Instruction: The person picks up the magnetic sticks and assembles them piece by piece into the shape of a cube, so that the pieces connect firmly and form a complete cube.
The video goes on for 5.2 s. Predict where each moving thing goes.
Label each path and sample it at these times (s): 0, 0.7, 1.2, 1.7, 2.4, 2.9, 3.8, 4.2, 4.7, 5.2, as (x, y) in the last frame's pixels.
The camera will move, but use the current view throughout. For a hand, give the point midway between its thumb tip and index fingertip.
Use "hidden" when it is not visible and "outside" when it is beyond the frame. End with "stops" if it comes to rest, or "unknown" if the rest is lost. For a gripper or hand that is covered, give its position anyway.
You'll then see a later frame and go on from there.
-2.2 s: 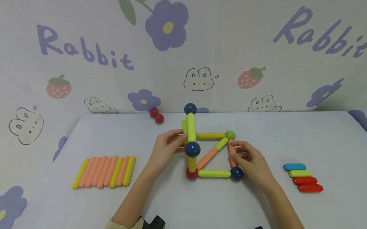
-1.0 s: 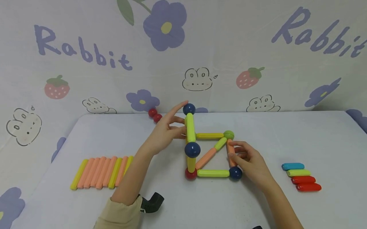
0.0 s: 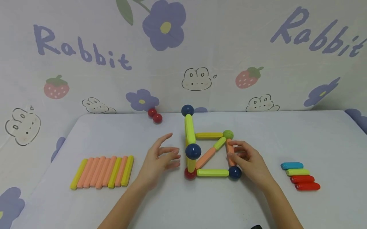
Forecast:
magnetic stick-and-ball cube frame: (209, 151) (209, 152) (208, 146) (209, 144) (209, 138) stops
joined yellow and lime magnetic stick: hidden hidden (194, 131) (198, 128) (208, 121) stops
long yellow magnetic stick: (127, 170) (127, 170) (127, 170) (127, 170) (127, 170) (127, 170) (135, 167) (145, 175) (161, 167) (187, 156)
left hand: (179, 139) (192, 159) (191, 149) (189, 144) (194, 126) (177, 134) (148, 160) (155, 167) (170, 155) (190, 149)
right hand: (228, 145) (231, 143) (232, 141) (234, 143) (231, 156) (229, 153) stops

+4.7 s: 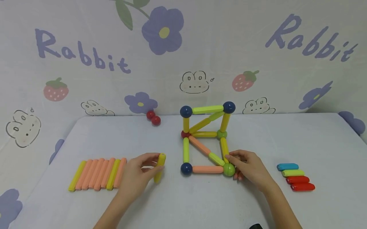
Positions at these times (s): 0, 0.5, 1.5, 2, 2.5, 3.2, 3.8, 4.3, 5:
long yellow magnetic stick: (159, 168) (185, 157) stops
red magnetic ball: (156, 120) (156, 120) (156, 120) (156, 121) (160, 127) (174, 139) (180, 144) stops
left hand: (168, 156) (188, 151) (164, 117) (164, 120) (168, 125) (183, 139) (189, 143) (157, 126) (136, 155)

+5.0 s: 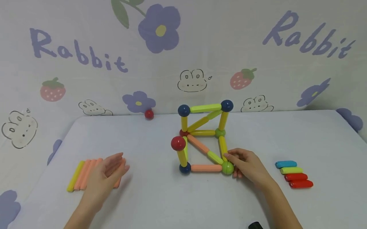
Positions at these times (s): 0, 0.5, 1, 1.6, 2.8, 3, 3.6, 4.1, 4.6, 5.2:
long pink magnetic stick: (119, 176) (124, 173) (138, 176) (154, 151) (179, 127) (179, 124) stops
left hand: (135, 155) (137, 158) (148, 169) (163, 140) (179, 130) (179, 127) (184, 125) (167, 129) (134, 145) (127, 157)
right hand: (224, 151) (224, 151) (224, 151) (224, 151) (224, 151) (224, 151) (224, 151) (234, 147) (267, 142) (276, 156)

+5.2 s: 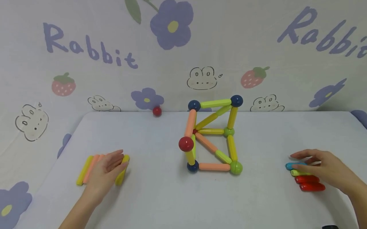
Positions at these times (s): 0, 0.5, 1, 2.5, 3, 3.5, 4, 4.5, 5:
long yellow magnetic stick: (123, 170) (134, 173) (138, 170) (206, 175) (209, 174) (212, 191) (204, 186) (169, 144) (174, 140)
short blue magnetic stick: (295, 165) (292, 164) (290, 161) (242, 153) (233, 160) (227, 160) (207, 146) (152, 111) (158, 120)
left hand: (135, 153) (145, 165) (149, 163) (213, 164) (214, 164) (217, 170) (207, 159) (167, 122) (171, 127)
right hand: (286, 157) (285, 157) (283, 155) (235, 148) (226, 157) (230, 145) (233, 140) (231, 142) (231, 142)

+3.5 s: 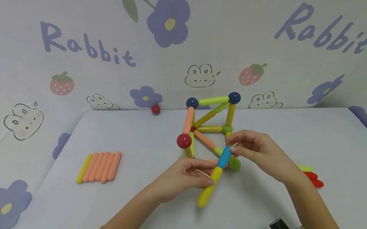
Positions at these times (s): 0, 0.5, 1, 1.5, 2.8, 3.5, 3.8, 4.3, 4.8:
long yellow magnetic stick: (210, 187) (202, 182) (166, 141) (173, 137) (191, 141) (191, 143) stops
short blue magnetic stick: (225, 157) (205, 143) (150, 109) (157, 118) (185, 114) (191, 123) (193, 120) stops
left hand: (216, 167) (205, 156) (165, 120) (169, 125) (190, 127) (190, 121) (192, 121) (186, 138) (189, 158)
right hand: (228, 142) (232, 137) (229, 139) (229, 140) (229, 140) (229, 140) (229, 140) (232, 136) (225, 124)

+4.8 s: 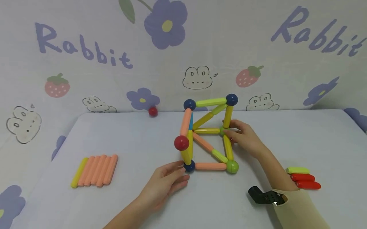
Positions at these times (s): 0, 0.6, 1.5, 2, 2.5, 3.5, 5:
joined yellow and lime magnetic stick: (209, 116) (225, 120) (234, 133) stops
long yellow magnetic stick: (186, 156) (180, 138) (186, 118) stops
red magnetic ball: (182, 142) (177, 123) (186, 102) stops
long pink magnetic stick: (186, 122) (193, 111) (208, 102) stops
long yellow magnetic stick: (190, 146) (192, 134) (199, 122) stops
short blue magnetic stick: (192, 122) (201, 113) (217, 112) stops
long pink magnetic stick: (111, 169) (111, 169) (111, 169) (111, 169) (121, 169) (181, 156) (188, 151)
left hand: (187, 160) (184, 144) (178, 135) (133, 149) (136, 157) (185, 146) (161, 107)
right hand: (223, 125) (232, 137) (227, 155) stops

